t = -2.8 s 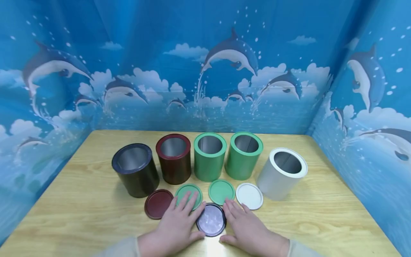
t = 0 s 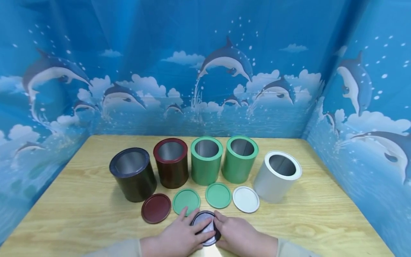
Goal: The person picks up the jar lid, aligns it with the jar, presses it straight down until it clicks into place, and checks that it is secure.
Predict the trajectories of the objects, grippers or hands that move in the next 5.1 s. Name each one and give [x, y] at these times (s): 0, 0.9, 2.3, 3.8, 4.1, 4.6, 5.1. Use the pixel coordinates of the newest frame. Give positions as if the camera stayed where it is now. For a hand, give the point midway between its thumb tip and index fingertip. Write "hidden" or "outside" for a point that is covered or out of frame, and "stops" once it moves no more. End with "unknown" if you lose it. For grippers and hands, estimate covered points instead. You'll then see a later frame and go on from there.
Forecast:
black jar lid: [206, 228] [208, 227] [196, 202] [182, 185] [178, 182] [170, 175] [158, 171]
left hand: [211, 241] [209, 243] [197, 211] [183, 195] [179, 192] [170, 185] [161, 180]
right hand: [214, 231] [215, 231] [202, 207] [188, 191] [184, 187] [176, 180] [165, 175]

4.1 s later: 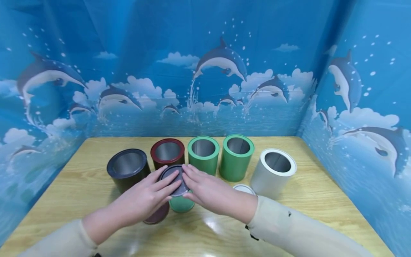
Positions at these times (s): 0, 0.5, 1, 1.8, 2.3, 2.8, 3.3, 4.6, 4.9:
black jar lid: [175, 181] [167, 175] [155, 170] [141, 166] [136, 165] [131, 163] [128, 162] stops
left hand: [176, 191] [168, 184] [158, 180] [144, 174] [139, 172] [133, 170] [128, 169] stops
right hand: [181, 186] [173, 179] [162, 175] [147, 170] [142, 168] [137, 166] [132, 166] stops

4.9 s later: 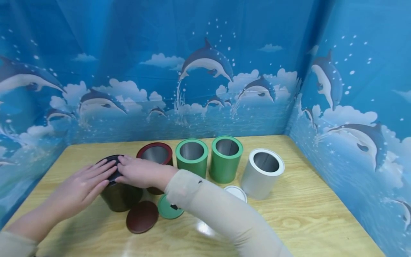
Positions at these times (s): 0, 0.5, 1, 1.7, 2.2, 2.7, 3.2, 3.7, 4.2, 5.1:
left hand: [114, 175] [111, 172] [114, 172] [114, 173] [115, 173] [117, 179] [116, 181] [114, 181] [113, 186] [99, 190]

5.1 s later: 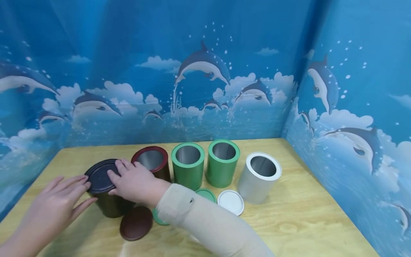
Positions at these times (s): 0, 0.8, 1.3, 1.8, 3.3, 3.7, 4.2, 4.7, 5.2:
left hand: [91, 195] [91, 203] [112, 187] [108, 188] [108, 194] [119, 208] [126, 222] [129, 231] [134, 231]

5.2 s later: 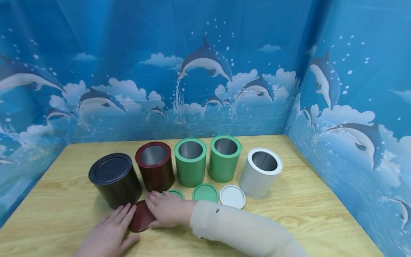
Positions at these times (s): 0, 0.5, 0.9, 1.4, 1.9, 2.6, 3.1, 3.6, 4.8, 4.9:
dark red jar lid: [141, 216] [140, 215] [138, 214] [136, 213] [141, 208] [145, 199] [148, 191] [152, 182] [155, 161] [155, 161]
left hand: [139, 224] [140, 222] [140, 222] [137, 221] [141, 217] [146, 209] [149, 199] [152, 190] [154, 170] [154, 168]
right hand: [146, 213] [146, 214] [146, 215] [144, 216] [147, 212] [152, 203] [156, 196] [160, 186] [161, 167] [161, 165]

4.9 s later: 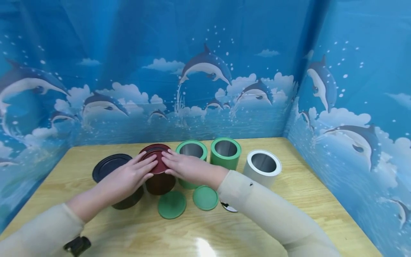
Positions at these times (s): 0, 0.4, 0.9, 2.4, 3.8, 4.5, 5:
right hand: [162, 166] [161, 162] [161, 158] [156, 160] [154, 162] [156, 161] [159, 161]

